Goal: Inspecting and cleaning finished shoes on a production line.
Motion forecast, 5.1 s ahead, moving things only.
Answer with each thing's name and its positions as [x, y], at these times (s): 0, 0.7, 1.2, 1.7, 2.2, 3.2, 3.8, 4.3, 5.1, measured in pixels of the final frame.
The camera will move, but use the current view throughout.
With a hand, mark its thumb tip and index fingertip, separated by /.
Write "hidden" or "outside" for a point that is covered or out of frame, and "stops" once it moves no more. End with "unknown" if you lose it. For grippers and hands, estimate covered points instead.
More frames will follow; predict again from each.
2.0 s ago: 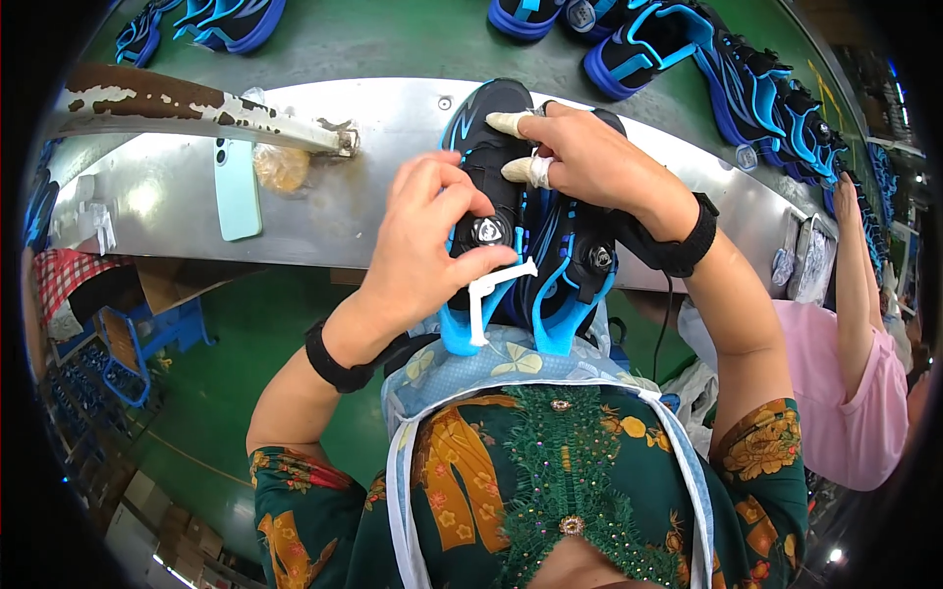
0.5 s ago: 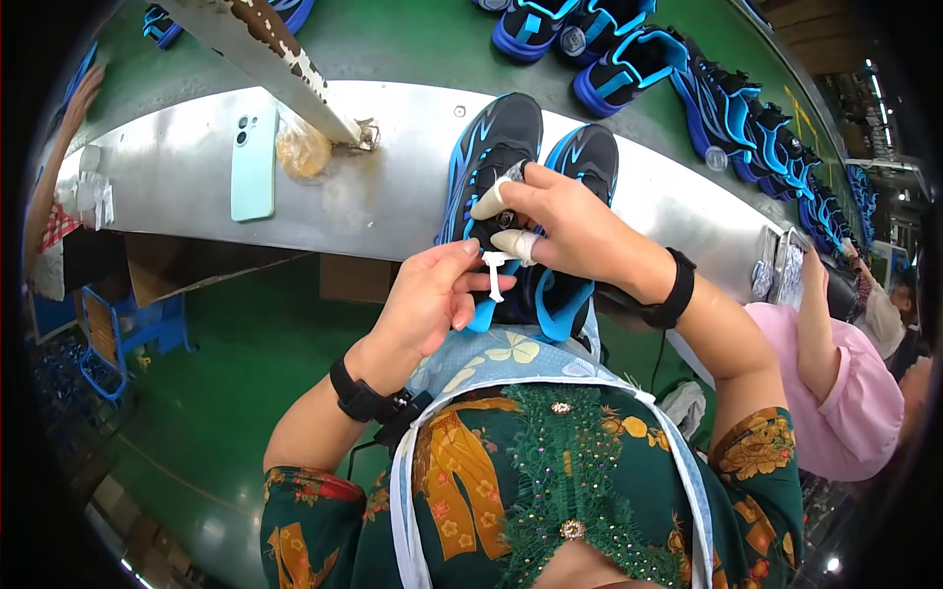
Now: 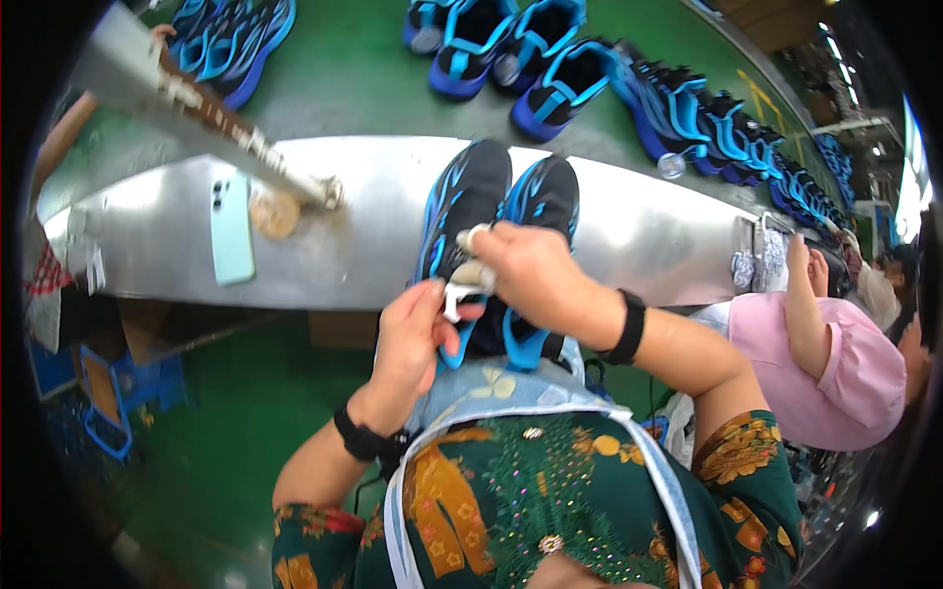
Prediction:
black and blue sneaker with white plastic piece: [464, 228] [538, 145] [499, 90] stops
black and blue sneaker: [538, 243] [557, 230] [544, 107] stops
black and blue sneaker: [429, 24] [429, 24] [429, 24] [408, 44] [420, 191] [420, 191] [429, 215] [426, 211] [446, 247]
black and blue sneaker: [473, 44] [473, 44] [473, 44] [478, 113] [499, 243] [515, 251] [518, 271] [518, 271] [533, 263]
black and blue sneaker: [539, 40] [573, 58] [612, 71] stops
black and blue sneaker: [567, 87] [630, 91] [662, 102] stops
left hand: [437, 280]/[462, 287] [459, 237]/[485, 208] outside [417, 90]/[418, 78] [481, 333]/[497, 329] [508, 305]/[513, 323] [391, 252]/[394, 266] [436, 268]/[432, 257] [459, 272]/[458, 239]
right hand: [477, 267]/[472, 243] [607, 104]/[602, 83] [647, 89]/[644, 56] [508, 145]/[500, 139] [581, 246]/[560, 216] [542, 283]/[518, 253] [472, 227]/[421, 224] [447, 233]/[407, 205] [556, 312]/[562, 269]

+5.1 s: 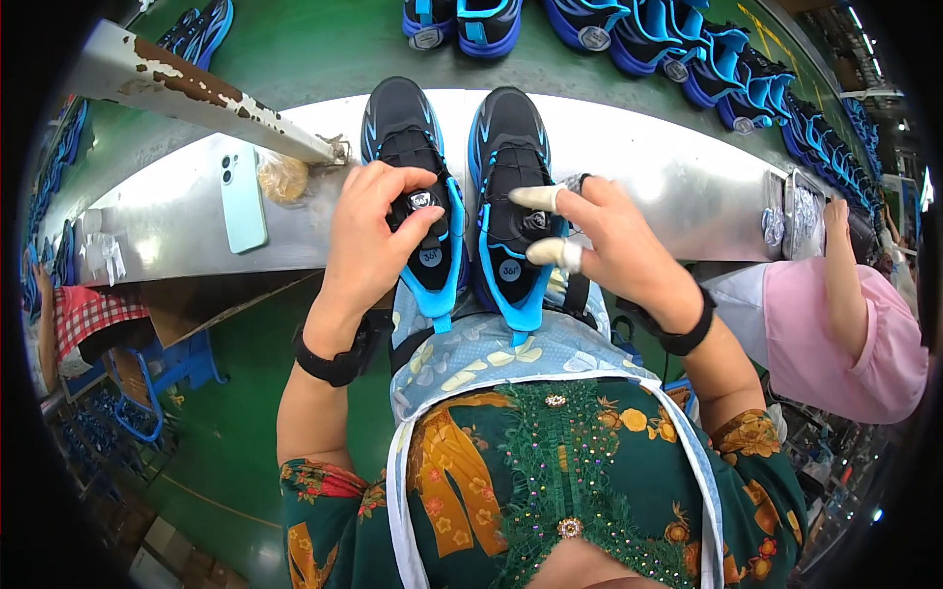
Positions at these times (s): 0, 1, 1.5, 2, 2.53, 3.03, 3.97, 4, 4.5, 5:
black and blue sneaker: [511, 203] [515, 204] [521, 206] [524, 209] [517, 207] [530, 209] stops
left hand: [430, 217]/[427, 183] [418, 222]/[426, 168] [424, 226]/[434, 177] [501, 299]/[508, 299] [531, 251]/[523, 267] [526, 254]/[543, 267] [541, 245]/[559, 263] [538, 237]/[557, 260] [527, 269]/[547, 282] [520, 250]/[555, 267]
right hand: [538, 254]/[541, 207] [529, 250]/[547, 216] [531, 242]/[547, 209] [542, 156]/[550, 130] [497, 139]/[494, 112] [542, 243]/[539, 207] [535, 149]/[532, 128] [526, 128]/[525, 110] [554, 220]/[516, 181] [551, 268]/[537, 229]

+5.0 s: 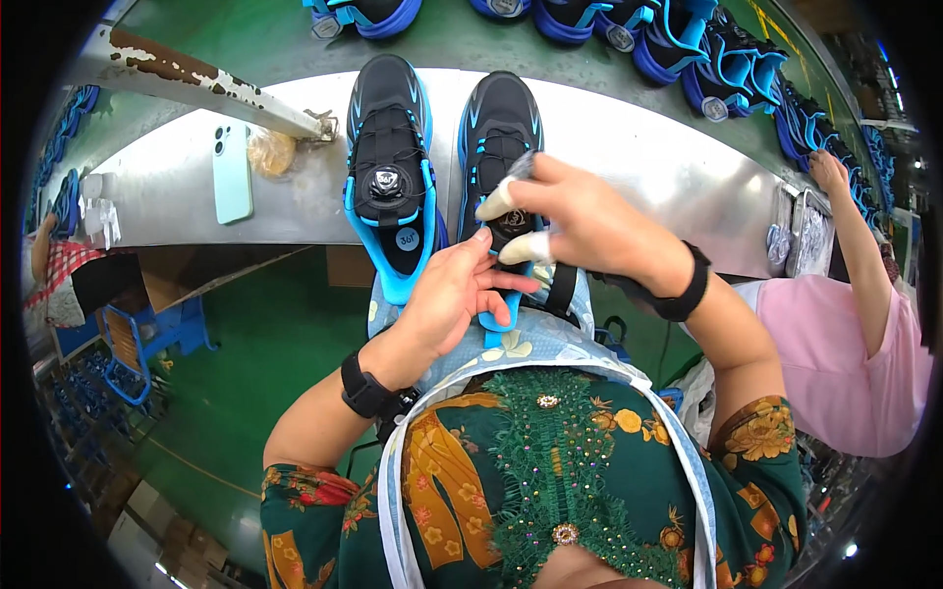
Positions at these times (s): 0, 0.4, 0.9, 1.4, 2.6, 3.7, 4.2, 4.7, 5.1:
left hand: [482, 230]/[519, 251] [490, 237]/[523, 249] [500, 260]/[520, 266] [430, 193]/[474, 171] [458, 208]/[478, 207] [480, 229]/[505, 243] [488, 207]/[511, 235] [497, 220]/[521, 241] [502, 238]/[527, 255]
right hand: [508, 250]/[495, 209] [533, 244]/[500, 212] [541, 240]/[516, 203] [529, 163]/[499, 128] [508, 137]/[485, 125] [514, 238]/[507, 191] [524, 223]/[507, 174] [518, 234]/[511, 206] [534, 233]/[524, 193]

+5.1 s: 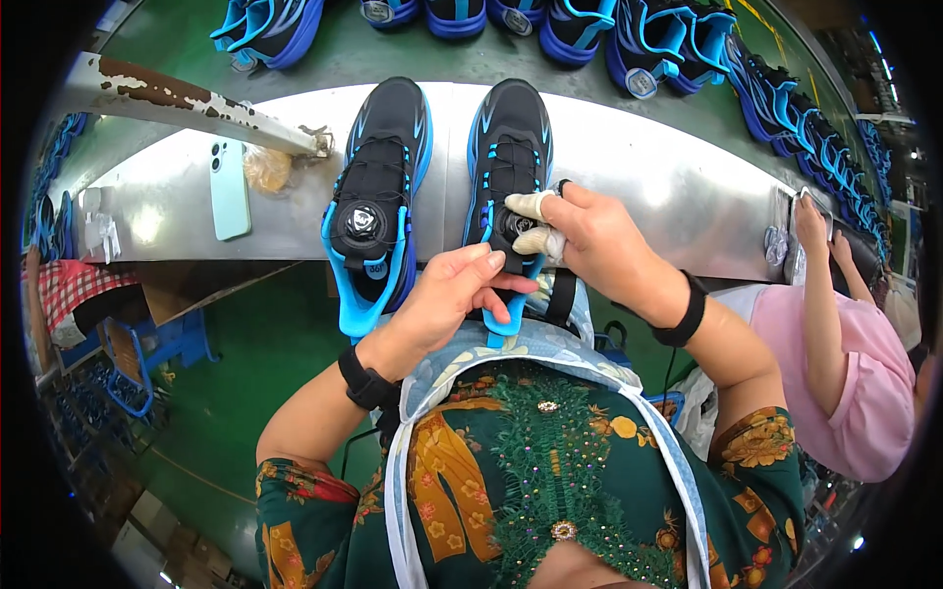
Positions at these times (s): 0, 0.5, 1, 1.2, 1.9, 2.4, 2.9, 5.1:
black and blue sneaker: [376, 203] [376, 203] [389, 196] [387, 200] [402, 202] [402, 200] [414, 203] outside
black and blue sneaker: [508, 203] [518, 199] outside stops
black and blue sneaker: [390, 13] [390, 13] [390, 13] [390, 13] [390, 13] [390, 13] hidden [328, 1]
black and blue sneaker: [455, 18] [455, 18] [455, 18] [455, 18] [455, 18] [455, 18] [455, 18] outside
left hand: [497, 254]/[521, 269] [506, 269]/[523, 288] [405, 258]/[418, 263] [396, 257]/[420, 257] [401, 257]/[424, 271] [390, 254]/[423, 254] [395, 261]/[428, 274] [393, 228]/[404, 216]
right hand: [528, 248]/[517, 209] [525, 244]/[525, 205] [401, 228]/[373, 214] [400, 242]/[378, 214] [411, 231]/[404, 196] [408, 256]/[382, 210] [427, 247]/[399, 209] [350, 22]/[356, 7]

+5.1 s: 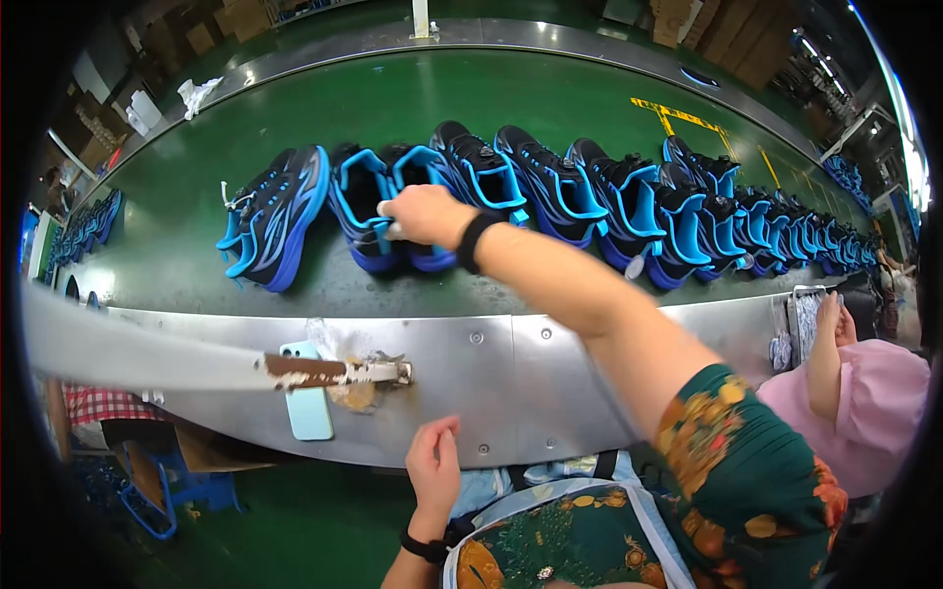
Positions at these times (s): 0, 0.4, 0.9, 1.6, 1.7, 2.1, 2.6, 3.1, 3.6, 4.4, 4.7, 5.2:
black and blue sneaker: [362, 206] [502, 387] [496, 391] [496, 391] [496, 391] [500, 393] [505, 390] [513, 425] stops
black and blue sneaker: [423, 209] [579, 401] [576, 425] [573, 423] [573, 428] [575, 447] [575, 447] [589, 432] stops
left hand: [446, 430]/[453, 419] [489, 425]/[468, 388] [556, 483]/[564, 486] [573, 467]/[575, 477] [574, 481]/[577, 488] [482, 449]/[499, 450] [509, 444]/[504, 432] [519, 444]/[525, 425] [527, 447]/[530, 423] [522, 451]/[535, 418] [532, 455]/[539, 427] [525, 451]/[535, 426]
right hand: [390, 243]/[393, 225] [526, 505]/[527, 470] [582, 439]/[540, 439] [595, 455]/[577, 434] [602, 451]/[580, 427] [539, 412]/[498, 417] [526, 418]/[507, 392] [600, 467]/[586, 447] [596, 479]/[605, 449] [592, 469]/[601, 437] [592, 466]/[598, 439] [600, 467]/[612, 435]

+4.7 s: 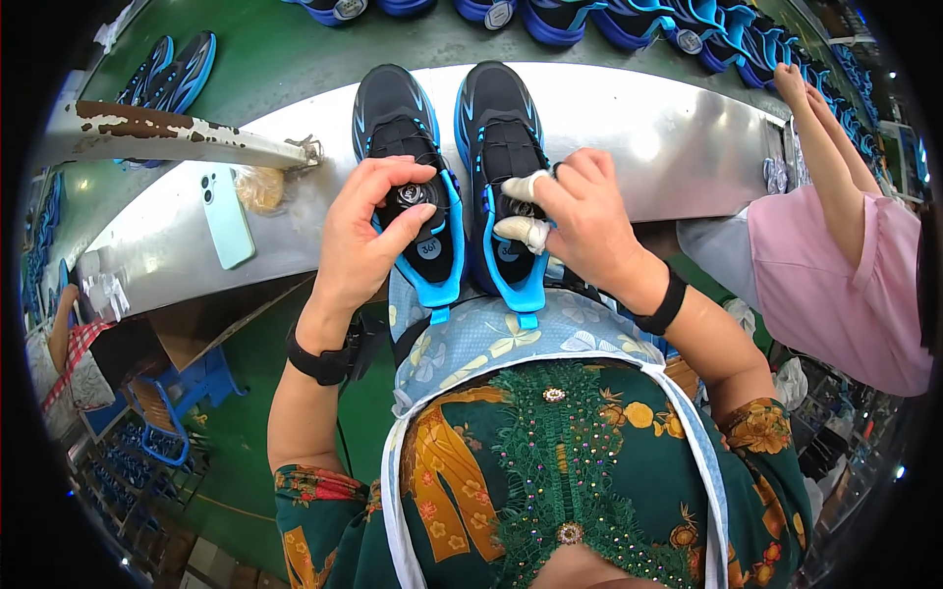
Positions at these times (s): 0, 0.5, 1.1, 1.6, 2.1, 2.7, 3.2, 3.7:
black and blue sneaker: [407, 183] [409, 184] [408, 181] [398, 184] [408, 187] [406, 186] [400, 189] [361, 131]
black and blue sneaker: [502, 186] [507, 186] [503, 183] [500, 183] [503, 190] [503, 190] [504, 179] [453, 205]
left hand: [425, 215]/[427, 178] [419, 213]/[426, 180] [419, 208]/[413, 151] [420, 224]/[418, 158] [425, 221]/[400, 168] [401, 227]/[417, 189] [414, 266]/[409, 236] [382, 236]/[396, 189]
right hand: [513, 234]/[511, 194] [522, 233]/[528, 188] [509, 221]/[538, 187] [515, 223]/[523, 181] [429, 131]/[402, 99] [426, 129]/[405, 102] [536, 228]/[506, 185] [471, 9]/outside

